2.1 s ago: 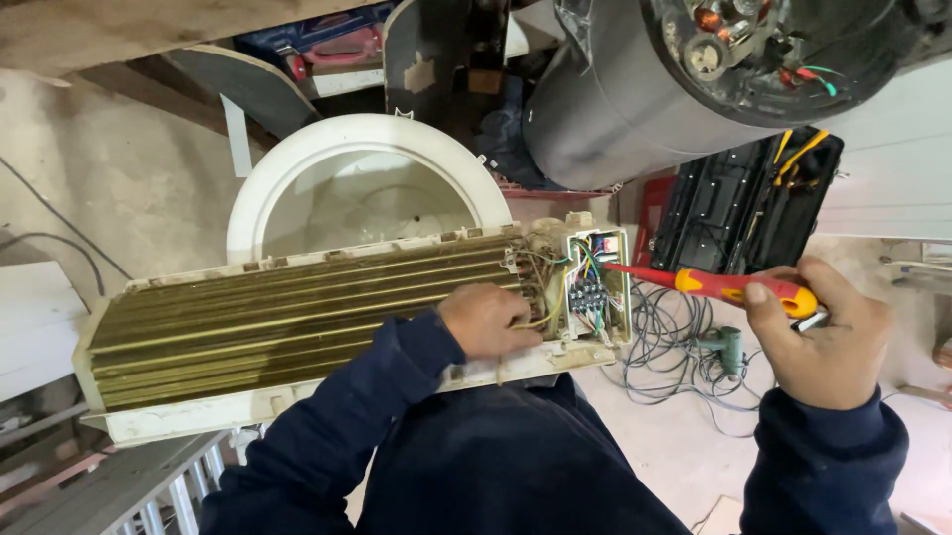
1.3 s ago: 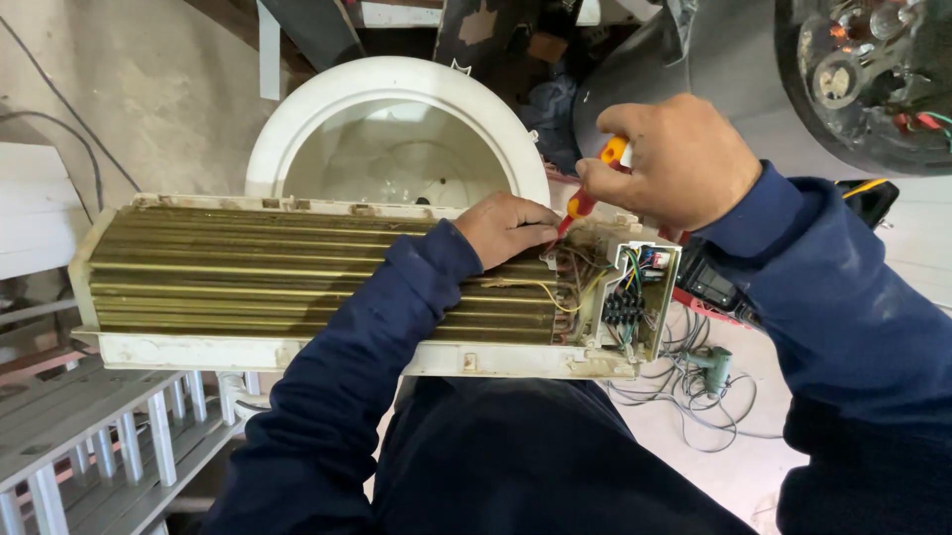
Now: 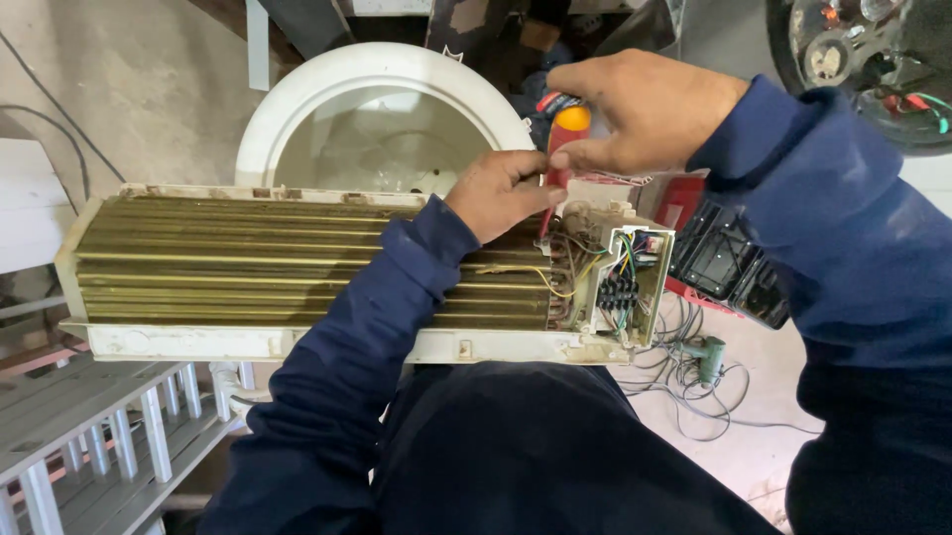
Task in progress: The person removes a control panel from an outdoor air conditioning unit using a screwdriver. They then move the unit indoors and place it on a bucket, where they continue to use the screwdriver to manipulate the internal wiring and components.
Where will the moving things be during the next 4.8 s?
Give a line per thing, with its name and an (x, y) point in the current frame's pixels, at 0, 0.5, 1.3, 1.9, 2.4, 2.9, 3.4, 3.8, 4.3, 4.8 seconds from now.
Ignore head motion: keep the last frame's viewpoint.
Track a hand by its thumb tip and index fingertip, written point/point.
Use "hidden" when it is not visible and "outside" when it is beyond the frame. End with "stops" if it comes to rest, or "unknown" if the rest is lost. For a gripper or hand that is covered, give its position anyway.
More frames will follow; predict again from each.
red and yellow screwdriver: (562, 158) (562, 155) (565, 151) (570, 158) (573, 163) (578, 186) (569, 181) (568, 183) (570, 211) (586, 206)
left hand: (566, 195)/(570, 176) (583, 192)/(563, 164) (574, 202)/(568, 178) (581, 209)/(569, 186) (588, 210)/(579, 186) (570, 212)/(573, 185) (568, 211)/(565, 191) (562, 237)/(558, 205) (523, 247)/(521, 231) (525, 250)/(521, 229)
right hand: (554, 161)/(555, 100) (542, 141)/(573, 94) (547, 159)/(564, 116) (550, 173)/(575, 139) (551, 166)/(590, 140) (557, 200)/(577, 140) (547, 183)/(591, 142) (554, 181)/(578, 144) (560, 209)/(576, 168) (573, 202)/(590, 156)

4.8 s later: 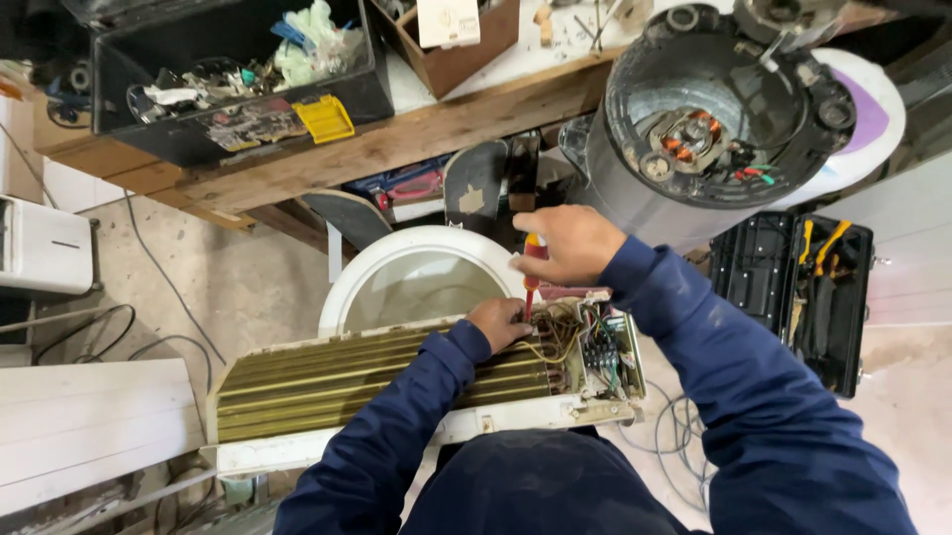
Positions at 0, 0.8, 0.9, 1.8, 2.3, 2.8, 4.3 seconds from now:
red and yellow screwdriver: (533, 266) (534, 271) (543, 263) (539, 280) (537, 279) (538, 287) (532, 259)
left hand: (531, 331)/(525, 317) (524, 331)/(514, 329) (513, 327)/(507, 326) (534, 302)/(546, 293) (532, 297)/(545, 291) (531, 289)/(545, 283) (545, 289)/(540, 278)
right hand: (522, 265)/(525, 236) (527, 258)/(545, 226) (536, 252)/(554, 221) (522, 262)/(542, 243) (522, 258)/(543, 242) (518, 246)/(550, 240) (520, 254)/(528, 240)

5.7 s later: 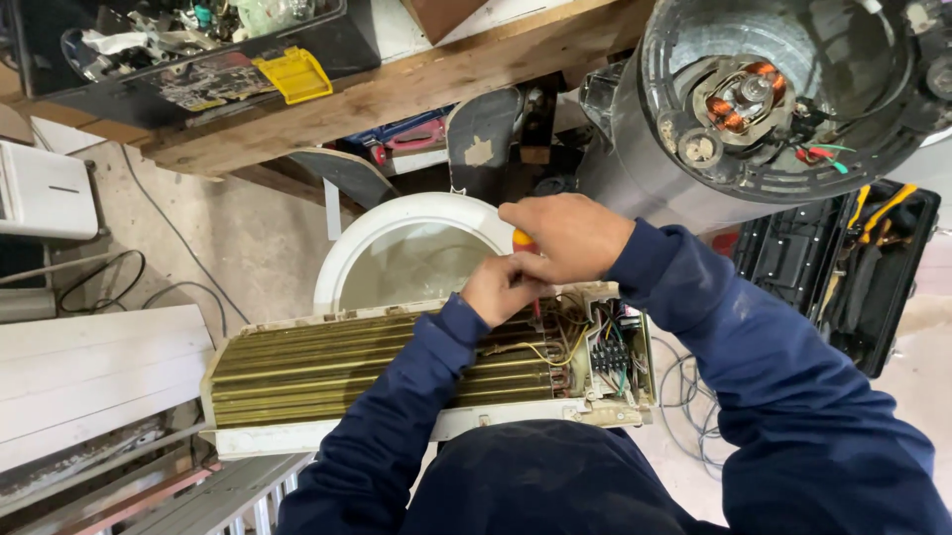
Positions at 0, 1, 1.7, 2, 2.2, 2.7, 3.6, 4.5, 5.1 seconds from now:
red and yellow screwdriver: (525, 251) (529, 250) (532, 254) (538, 263) (543, 261) (589, 233) (716, 303) (671, 219) (673, 213)
left hand: (552, 286)/(541, 275) (549, 277)/(534, 269) (548, 298)/(536, 278) (536, 327)/(533, 316) (538, 327)/(535, 316) (530, 309)/(529, 298) (565, 34)/(572, 35) outside outside
right hand: (513, 253)/(520, 225) (516, 247)/(534, 223) (522, 257)/(532, 224) (527, 257)/(538, 224) (539, 269)/(536, 234) (580, 213)/(610, 194) (729, 269)/(749, 256) (676, 188)/(687, 185) (673, 184)/(687, 181)

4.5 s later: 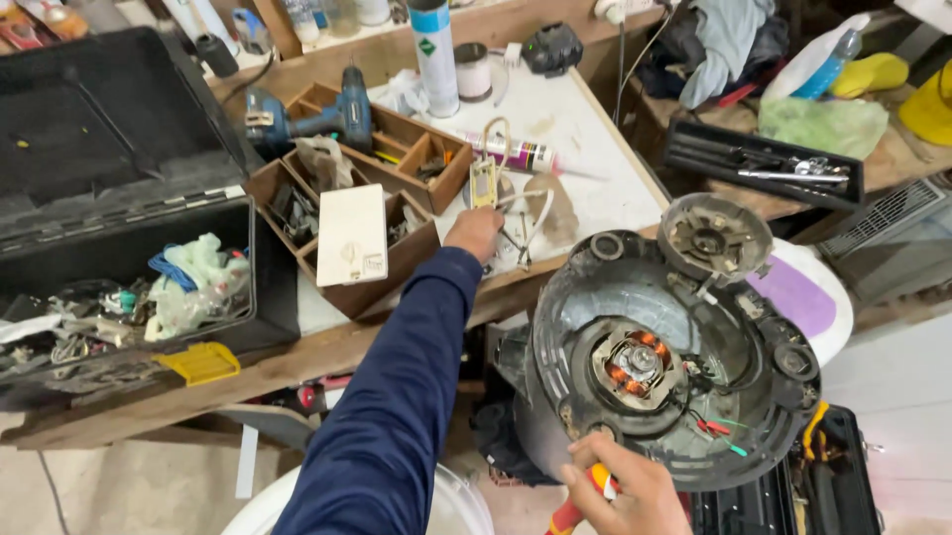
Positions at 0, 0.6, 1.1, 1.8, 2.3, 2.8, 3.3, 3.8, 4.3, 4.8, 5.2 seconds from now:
red and yellow screwdriver: (574, 508) (577, 499) (528, 464) outside outside outside outside outside outside outside outside
left hand: (489, 231)/(495, 229) (487, 228)/(497, 221) (497, 492)/(502, 452) outside outside outside outside outside outside outside outside
right hand: (572, 473)/(583, 468) (571, 465)/(583, 460) (542, 427)/(553, 420) outside outside outside outside outside outside outside outside

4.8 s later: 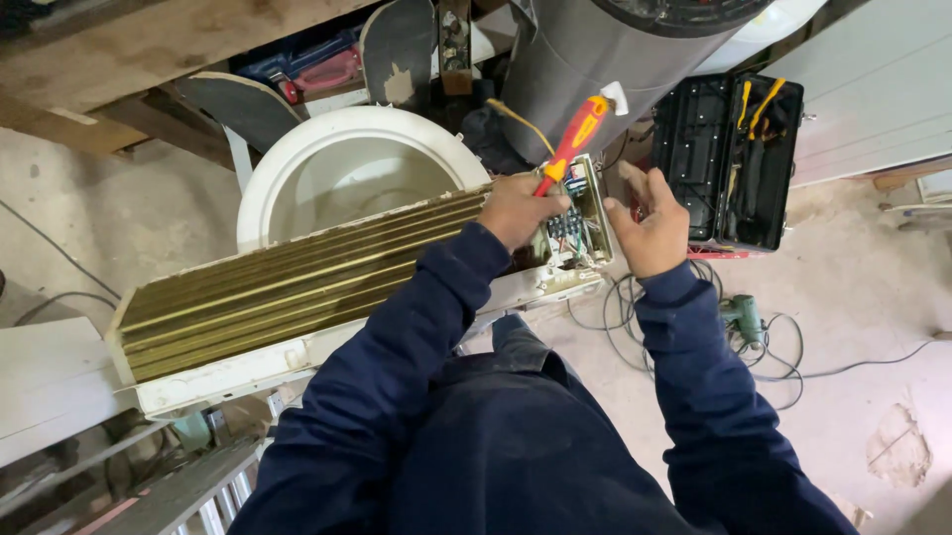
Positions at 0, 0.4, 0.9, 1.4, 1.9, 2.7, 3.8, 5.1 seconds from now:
red and yellow screwdriver: (567, 152) (619, 197) (729, 243) (753, 245) (707, 135) (623, 71) (581, 155) (676, 117)
air conditioner unit with brass-coloured fins: (364, 297) (366, 293) (364, 283) (362, 282) (353, 296) (356, 310) (344, 326) (351, 292)
left hand: (566, 203)/(555, 210) (598, 244)/(581, 239) (567, 251)/(550, 246) (570, 292)/(541, 248) (552, 289)/(539, 256) (551, 185)/(537, 158) (567, 174)/(560, 139) (571, 192)/(554, 159)
right hand: (610, 206)/(628, 176) (663, 190)/(634, 180) (781, 235)/(803, 221) (799, 227)/(804, 216) (729, 116)/(730, 97) (629, 69)/(647, 56) (562, 162)/(567, 172) (668, 72)/(663, 55)

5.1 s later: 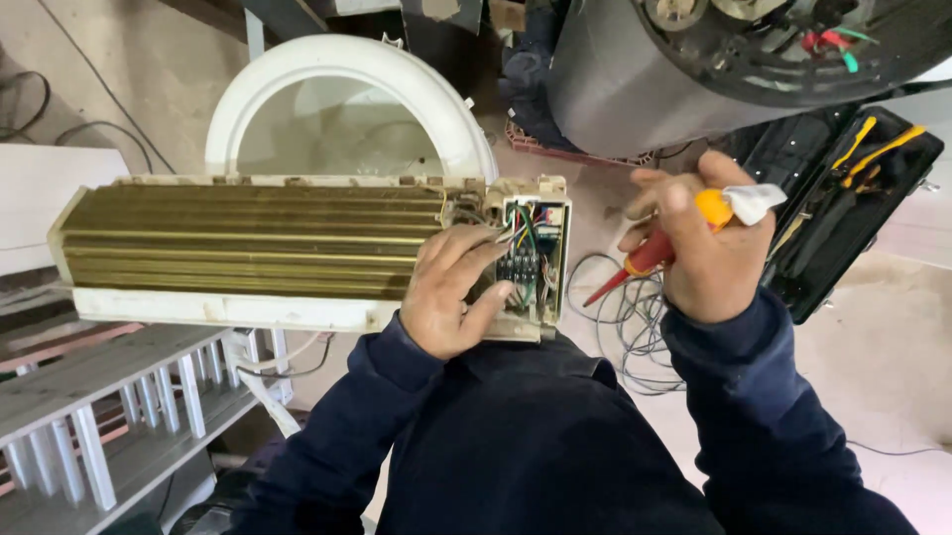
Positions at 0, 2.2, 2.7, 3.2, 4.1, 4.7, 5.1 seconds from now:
red and yellow screwdriver: (657, 250) hidden hidden hidden outside (51, 136) (42, 143)
air conditioner unit with brass-coloured fins: (309, 256) (358, 245) stops
white wrapped hose: (268, 398) (245, 359) (201, 369) (154, 354) (66, 325) hidden hidden
left hand: (505, 288)/(499, 244) (336, 384)/(337, 381) (220, 400)/(217, 398) (133, 352)/(90, 323) (70, 279)/(76, 263) (92, 182)/(107, 172) (99, 184)/(116, 178)

